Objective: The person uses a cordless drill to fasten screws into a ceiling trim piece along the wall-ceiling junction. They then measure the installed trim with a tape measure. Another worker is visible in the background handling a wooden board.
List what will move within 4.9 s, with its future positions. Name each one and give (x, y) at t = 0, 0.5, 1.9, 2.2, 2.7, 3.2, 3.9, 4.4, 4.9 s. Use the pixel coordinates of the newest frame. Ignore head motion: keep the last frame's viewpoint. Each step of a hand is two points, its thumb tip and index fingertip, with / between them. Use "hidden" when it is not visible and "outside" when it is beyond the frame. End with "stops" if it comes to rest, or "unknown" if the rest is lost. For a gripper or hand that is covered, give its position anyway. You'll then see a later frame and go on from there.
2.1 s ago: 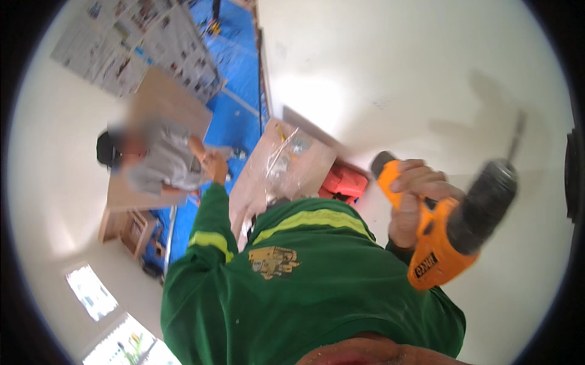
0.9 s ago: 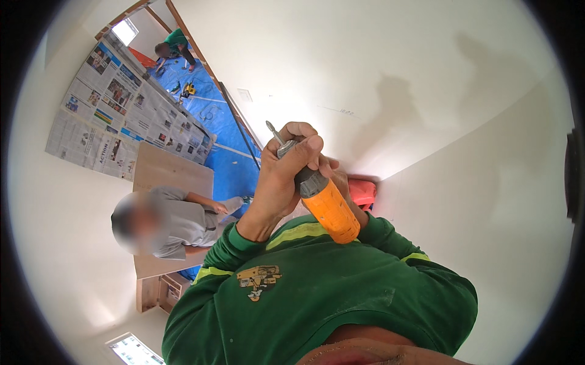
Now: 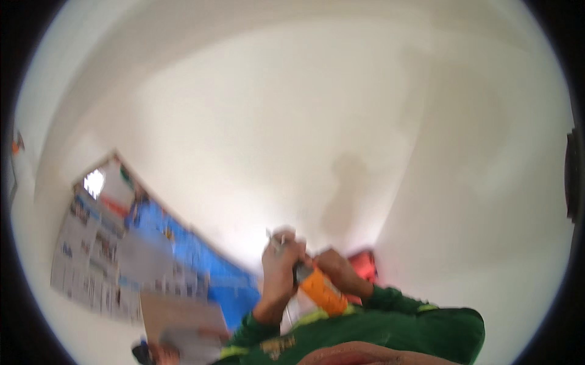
orange cordless drill: (318, 287) (383, 221) outside outside outside outside hidden hidden hidden
left hand: (298, 244)/(293, 236) (418, 143)/(403, 107) unknown
right hand: (312, 275)/(315, 268) (393, 194)/(403, 183) unknown

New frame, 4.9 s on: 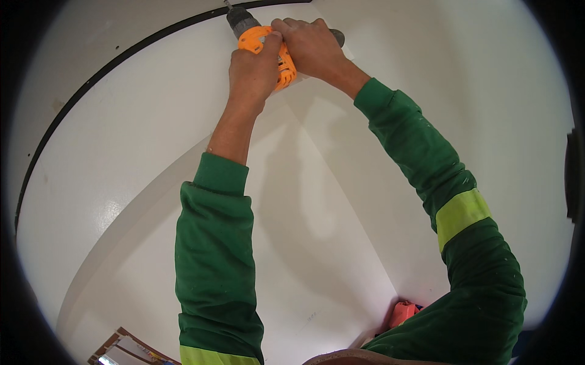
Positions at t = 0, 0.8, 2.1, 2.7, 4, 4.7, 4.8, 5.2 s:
orange cordless drill: (266, 48) (262, 53) (369, 228) (374, 259) (330, 340) outside outside outside
left hand: (276, 35)/(274, 53) (273, 39)/(271, 58) (123, 51)/(103, 81) (116, 55)/(105, 78) (34, 111)/(47, 62) unknown
right hand: (276, 48)/(279, 33) (274, 52)/(277, 37) (356, 217)/(359, 214) (347, 251)/(352, 242) (314, 336)/(320, 344) outside outside outside

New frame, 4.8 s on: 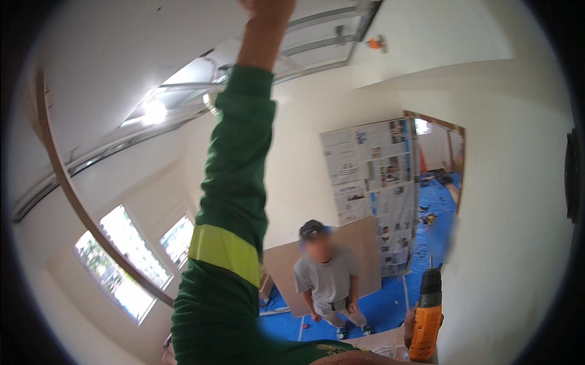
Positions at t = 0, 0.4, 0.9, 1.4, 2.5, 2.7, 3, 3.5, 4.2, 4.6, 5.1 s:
orange cordless drill: (427, 322) (396, 302) (362, 302) (347, 327) (341, 318) (354, 319) (347, 323) (338, 318) (128, 262) (203, 291) (297, 316)
T-shaped wooden prop: (80, 212) (80, 212) (80, 212) (130, 267) hidden hidden hidden (145, 286) (107, 294) (116, 317) (153, 291)
left hand: outside (166, 52)/(96, 52) (54, 177)/(55, 172) (62, 141)/(61, 137) unknown
right hand: (421, 313)/(414, 319) (382, 297)/(379, 302) (336, 314)/(336, 317) (329, 330)/(327, 331) (333, 335)/(328, 330) (348, 336)/(343, 331) (344, 342)/(340, 338) (333, 334)/(328, 328) (151, 259)/(143, 247) (210, 304)/(206, 288) (290, 325)/(286, 321)

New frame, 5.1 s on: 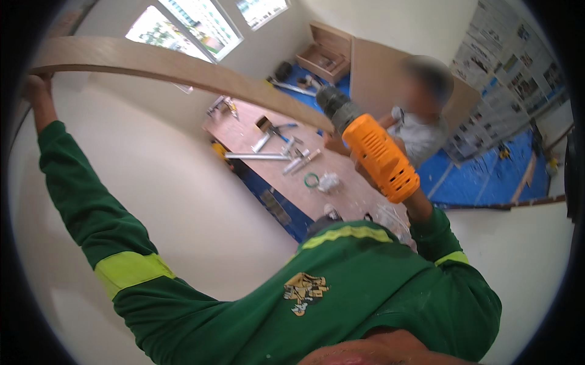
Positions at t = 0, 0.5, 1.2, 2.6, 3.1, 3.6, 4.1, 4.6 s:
orange cordless drill: (373, 151) (431, 184) (386, 175) (345, 137) (350, 147) (330, 170) (370, 184) (394, 186)
T-shaped wooden prop: (189, 65) (236, 39) (337, 9) stops
right hand: (358, 158)/(356, 146) (405, 189)/(408, 175) (376, 198)/(375, 186) (342, 147)/(343, 142) (351, 164)/(348, 156) (332, 185)/(329, 179) (365, 205)/(364, 198) (387, 199)/(389, 194)

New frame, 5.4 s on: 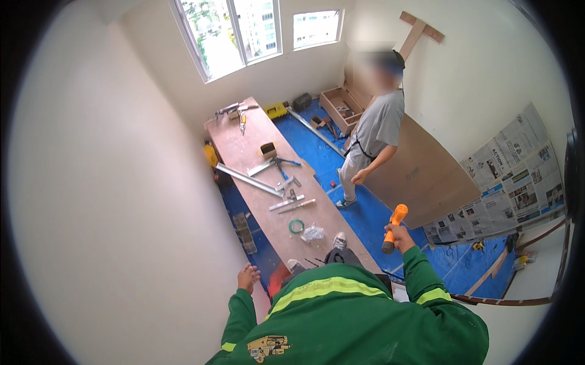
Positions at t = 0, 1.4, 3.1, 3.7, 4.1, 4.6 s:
orange cordless drill: (398, 217) (388, 216) (361, 155) stops
left hand: (250, 268)/(249, 264) (338, 222)/(343, 206) (108, 176)/(105, 166) (107, 100)/(106, 95) (98, 111)/(101, 100) (178, 139)/(179, 139)
right hand: (385, 227)/(387, 226) (383, 227)/(387, 229) (309, 189)/(319, 187) (301, 196)/(307, 200) (301, 193)/(310, 199) (299, 172)/(312, 179)

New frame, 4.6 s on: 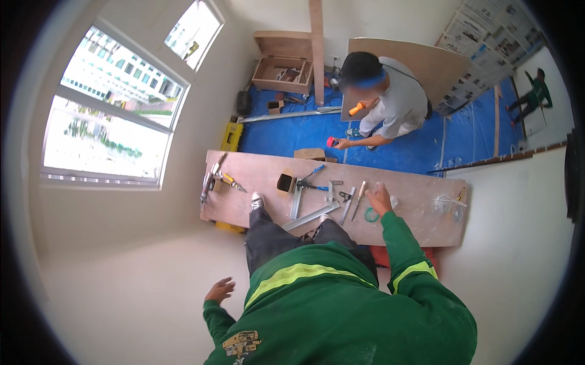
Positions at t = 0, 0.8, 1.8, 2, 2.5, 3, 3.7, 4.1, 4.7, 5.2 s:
red tape measure with yellow blade: (332, 141) (366, 151) (226, 203) (220, 214) (206, 242) (194, 269) (203, 260) (173, 266) (160, 324) (187, 343)
left hand: (231, 283)/(227, 277) (173, 237)/(173, 235) (174, 223)/(184, 217) (163, 240)/(170, 234) (166, 262)/(169, 262) (130, 311)/(135, 321) (164, 304)/(164, 302) (140, 296)/(142, 295) (104, 325)/(107, 325) unknown
right hand: (366, 192)/(377, 184) (332, 148)/(350, 140) (170, 234)/(160, 223) (164, 244)/(156, 238) (168, 251)/(164, 254) (152, 211)/(154, 213) (144, 202)/(145, 205) (144, 201)/(145, 203) (143, 224)/(145, 229) (151, 208)/(151, 211)

